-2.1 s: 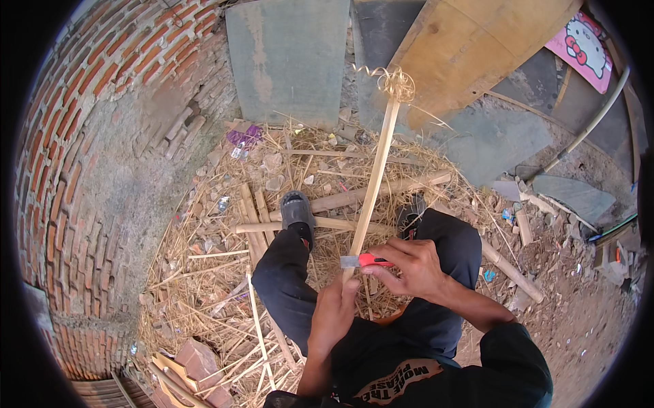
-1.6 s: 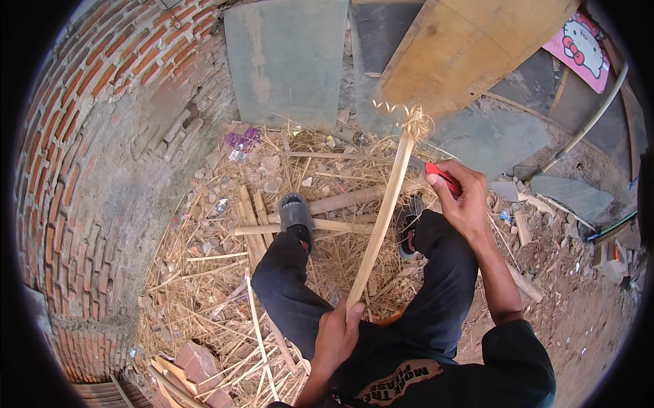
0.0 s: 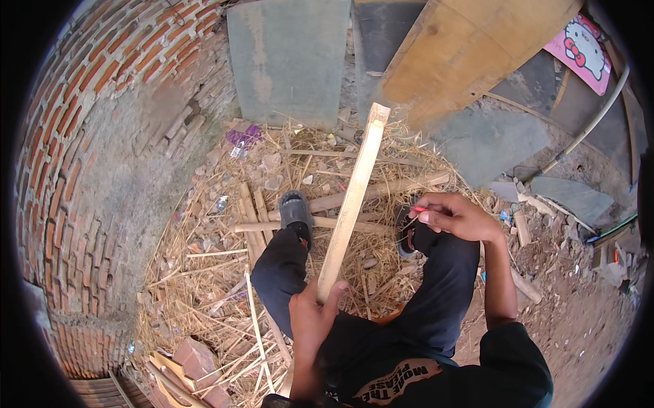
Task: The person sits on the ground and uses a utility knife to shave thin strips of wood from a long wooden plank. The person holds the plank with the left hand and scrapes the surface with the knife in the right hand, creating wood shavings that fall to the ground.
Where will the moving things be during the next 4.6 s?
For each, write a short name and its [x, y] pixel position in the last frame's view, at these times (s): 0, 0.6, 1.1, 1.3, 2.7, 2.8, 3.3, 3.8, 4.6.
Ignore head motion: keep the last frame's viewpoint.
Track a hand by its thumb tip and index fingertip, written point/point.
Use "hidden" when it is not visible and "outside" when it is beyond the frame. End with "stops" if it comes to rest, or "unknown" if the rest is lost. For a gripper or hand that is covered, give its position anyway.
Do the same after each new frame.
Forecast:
long pale wooden plank: [352, 207] [379, 203] [388, 195] [380, 189] [376, 192] [375, 192] [370, 208] [374, 215] [347, 207]
red utility knife: [420, 210] [408, 207] [416, 202] [398, 223] [389, 221] [389, 221] [406, 182] [418, 154] [412, 191]
left hand: [342, 282]/[333, 286] [360, 281]/[346, 277] [351, 274]/[354, 295] [349, 271]/[354, 292] [359, 277]/[352, 281] [358, 279]/[351, 283] [355, 292]/[349, 287] [357, 300]/[353, 301] [335, 288]/[326, 288]
right hand: [421, 219]/[421, 209] [385, 217]/[386, 209] [395, 212]/[392, 207] [391, 234]/[393, 218] [389, 231]/[393, 214] [390, 227]/[395, 211] [403, 191]/[408, 176] [414, 159]/[421, 149] [398, 202]/[396, 204]

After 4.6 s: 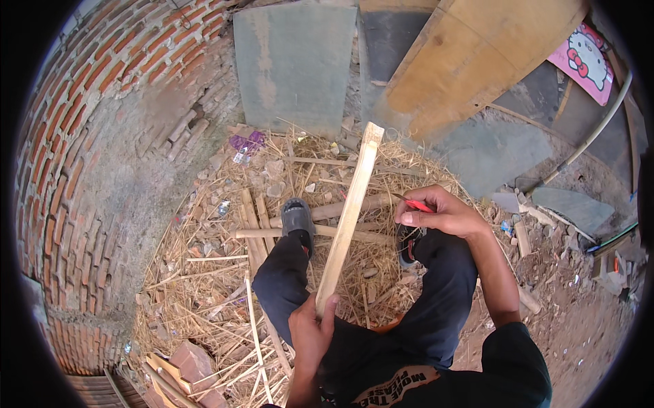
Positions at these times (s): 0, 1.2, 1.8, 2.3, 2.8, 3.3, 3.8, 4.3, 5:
long pale wooden plank: [349, 217] [351, 215] [350, 218] [344, 237] [347, 234] [333, 210] [374, 187] [378, 180] [379, 184]
red utility knife: [415, 204] [393, 150] [396, 152] [405, 168] [408, 165] [428, 142] [369, 243] [369, 242] [377, 233]
left hand: [336, 297]/[326, 297] [340, 290]/[332, 292] [336, 292]/[333, 293] [319, 306]/[317, 317] [316, 305]/[321, 318] [314, 285]/[324, 304] [343, 275]/[348, 283] [349, 264]/[354, 278] [348, 272]/[351, 285]
right hand: [401, 214]/[399, 216] [380, 153]/[384, 154] [380, 154]/[384, 161] [388, 178]/[390, 183] [389, 174]/[388, 180] [416, 146]/[422, 121] [367, 254]/[371, 234] [368, 253]/[370, 237] [374, 243]/[378, 227]

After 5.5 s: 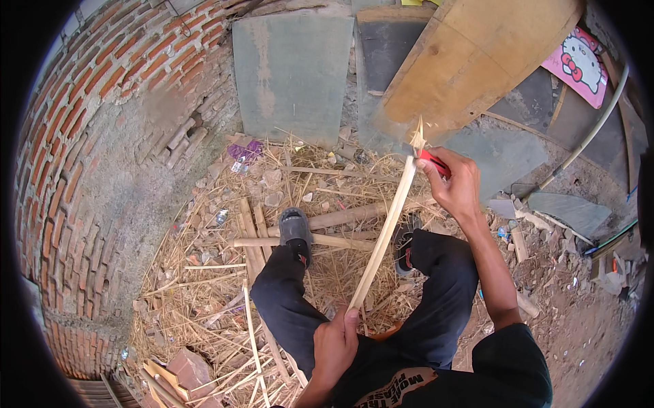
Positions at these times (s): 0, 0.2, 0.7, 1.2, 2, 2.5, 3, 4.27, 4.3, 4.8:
long pale wooden plank: [386, 233] [375, 245] [362, 197] [376, 185] [372, 177] [369, 177] [387, 209] [376, 196] stops
red utility knife: [430, 159] [484, 122] [398, 215] [372, 250] [372, 250] [369, 253] [422, 178] [373, 260] [375, 256] [370, 260]
left hand: [352, 312]/[353, 322] [336, 325]/[342, 340] [329, 280]/[348, 295] [337, 276]/[359, 284] [346, 273]/[355, 271] [353, 270]/[348, 272] [361, 289]/[354, 292] [361, 280]/[347, 281] [360, 280]/[347, 281] [355, 287]/[344, 289]
right hand: [430, 154]/[437, 149] [478, 119]/[478, 130] [393, 226]/[398, 211] [371, 263]/[373, 241] [369, 263]/[374, 246] [369, 264]/[371, 249] [407, 194]/[413, 185] [370, 270]/[372, 256] [370, 269]/[373, 255] [378, 256]/[382, 240]

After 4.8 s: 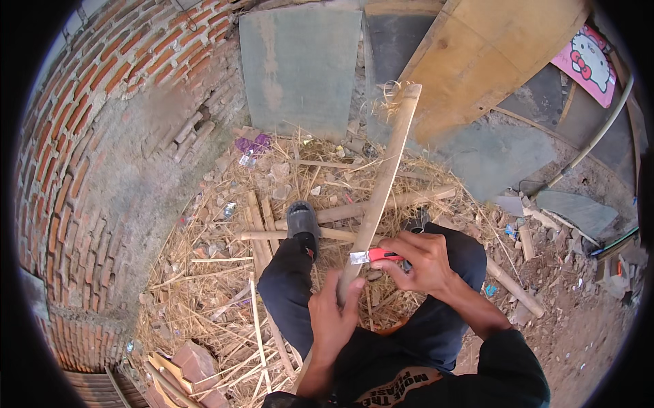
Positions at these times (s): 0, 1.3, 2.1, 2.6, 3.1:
long pale wooden plank: [380, 192] [328, 226] [352, 182] [352, 184] [356, 203]
red utility knife: [377, 255] [358, 173] [348, 255] [359, 222] [378, 173]
left hand: [361, 282]/[349, 283] [315, 306]/[325, 317] [331, 274]/[341, 286] [334, 277]/[339, 286] [337, 288]/[339, 294]
right hand: [384, 251]/[389, 235] [349, 158]/[350, 181] [349, 266]/[353, 248] [359, 235]/[364, 220] [374, 180]/[384, 171]

